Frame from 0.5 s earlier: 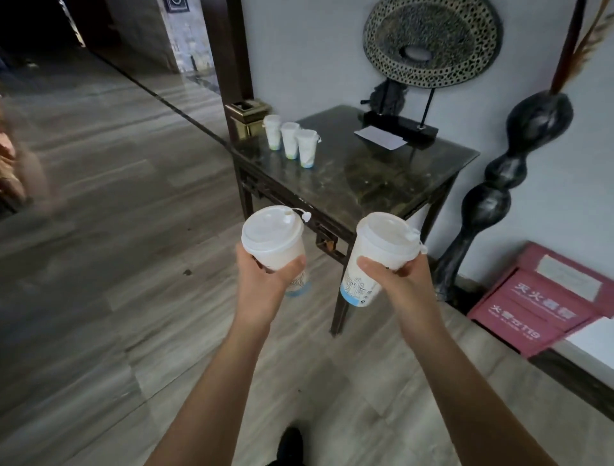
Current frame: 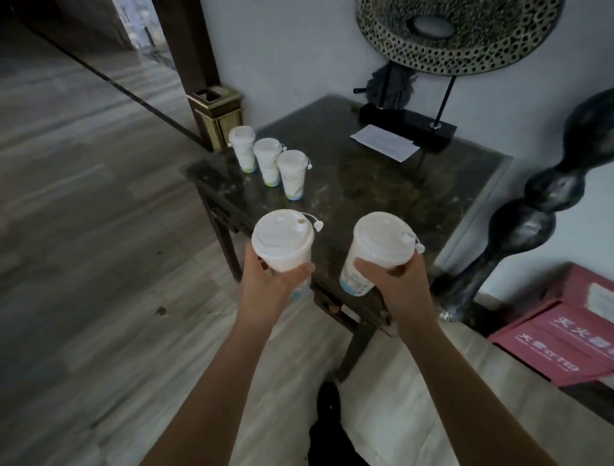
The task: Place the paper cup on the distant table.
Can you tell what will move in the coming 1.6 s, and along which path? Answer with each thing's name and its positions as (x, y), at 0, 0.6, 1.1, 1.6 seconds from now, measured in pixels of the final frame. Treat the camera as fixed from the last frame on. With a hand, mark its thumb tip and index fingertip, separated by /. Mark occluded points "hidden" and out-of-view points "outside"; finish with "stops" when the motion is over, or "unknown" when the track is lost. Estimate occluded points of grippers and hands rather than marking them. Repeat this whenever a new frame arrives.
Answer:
white lidded paper cup: (286, 250) (312, 186) (315, 182) (325, 189)
white lidded paper cup: (376, 252) (370, 198) (359, 196) (355, 202)
left hand: (310, 269)/(273, 230) (325, 204)/(305, 178) (324, 198)/(312, 169) (329, 204)/(322, 178)
right hand: (353, 261)/(385, 225) (353, 202)/(382, 191) (341, 197)/(370, 192) (336, 201)/(368, 200)

